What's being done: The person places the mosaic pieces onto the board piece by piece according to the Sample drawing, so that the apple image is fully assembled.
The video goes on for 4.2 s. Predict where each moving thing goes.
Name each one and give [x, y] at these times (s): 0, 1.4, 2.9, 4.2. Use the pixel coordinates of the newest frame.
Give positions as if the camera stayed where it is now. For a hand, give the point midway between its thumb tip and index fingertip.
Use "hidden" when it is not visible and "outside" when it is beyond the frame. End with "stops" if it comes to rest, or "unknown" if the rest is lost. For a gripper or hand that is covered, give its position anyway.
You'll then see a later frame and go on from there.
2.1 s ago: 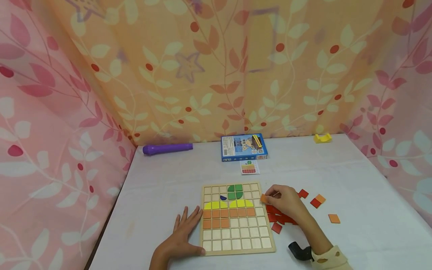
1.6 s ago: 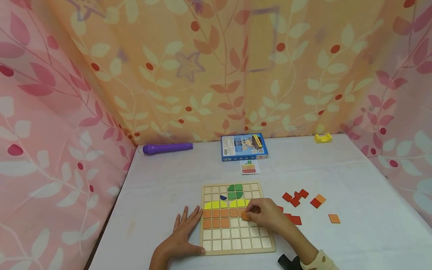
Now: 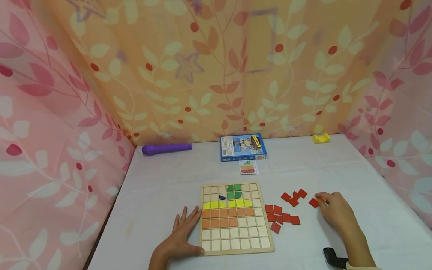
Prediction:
orange square tile: [320, 199] [303, 201] [242, 223] [242, 222]
right hand: [319, 201] [303, 202] [239, 231] [331, 221]

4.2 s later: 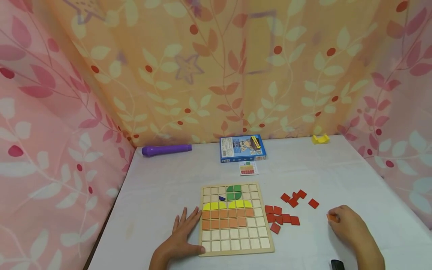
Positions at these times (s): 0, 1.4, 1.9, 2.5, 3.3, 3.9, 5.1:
orange square tile: [332, 218] [251, 220] stops
red square tile: [269, 209] [269, 209] [269, 209] [269, 209] [257, 208] [213, 229] [206, 235]
right hand: [331, 221] [246, 224] [241, 228] [269, 212] [256, 209] [212, 229] [231, 239]

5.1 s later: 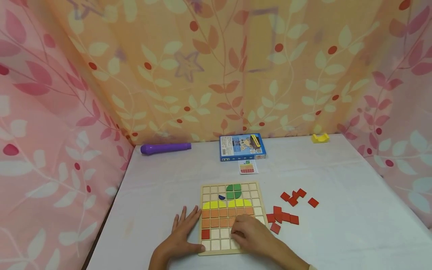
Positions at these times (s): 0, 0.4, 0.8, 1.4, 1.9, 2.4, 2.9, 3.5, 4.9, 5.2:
red square tile: [277, 210] [277, 210] [278, 210] [277, 208] [254, 218] [233, 227] [214, 229] [215, 234] stops
red square tile: [271, 218] [271, 218] [271, 218] [271, 218] [271, 218] [271, 218] [271, 218] [271, 218] [271, 218] [260, 222]
right hand: [231, 238] [276, 213] [279, 214] [277, 210] [255, 218] [232, 227] [213, 231] [224, 241] [272, 218] [260, 222]

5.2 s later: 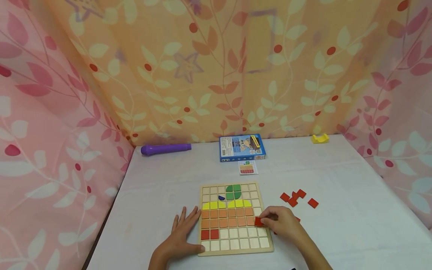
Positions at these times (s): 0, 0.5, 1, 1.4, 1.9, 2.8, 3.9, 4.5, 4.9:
red square tile: [259, 222] [236, 227] [222, 233] stops
red square tile: [277, 229] [277, 229] [277, 229] [277, 229] [277, 229] [277, 229] [251, 227] [233, 230] [233, 232]
right hand: [260, 222] [236, 228] [221, 235] [221, 237] [257, 225] [276, 233] [250, 228] [231, 232] [234, 236]

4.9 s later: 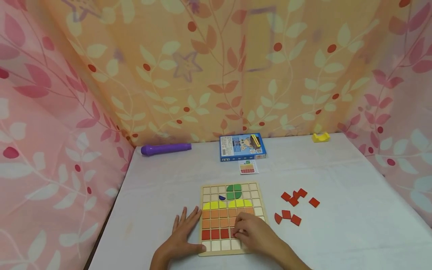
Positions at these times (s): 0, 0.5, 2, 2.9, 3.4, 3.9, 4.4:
red square tile: [286, 214] [287, 215] [261, 221] [244, 232] stops
right hand: [235, 236] [285, 219] [261, 222] [248, 231] [291, 219] stops

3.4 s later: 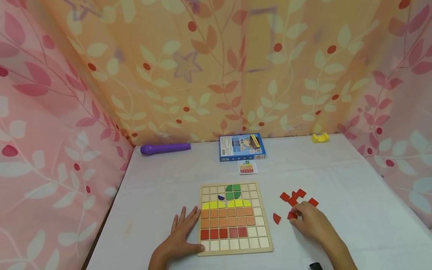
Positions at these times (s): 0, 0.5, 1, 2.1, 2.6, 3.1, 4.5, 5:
red square tile: [292, 216] [291, 216] [289, 216] [252, 231] stops
right hand: [290, 219] [290, 219] [288, 219] [250, 234] [271, 221] [279, 223] [200, 249] [200, 252]

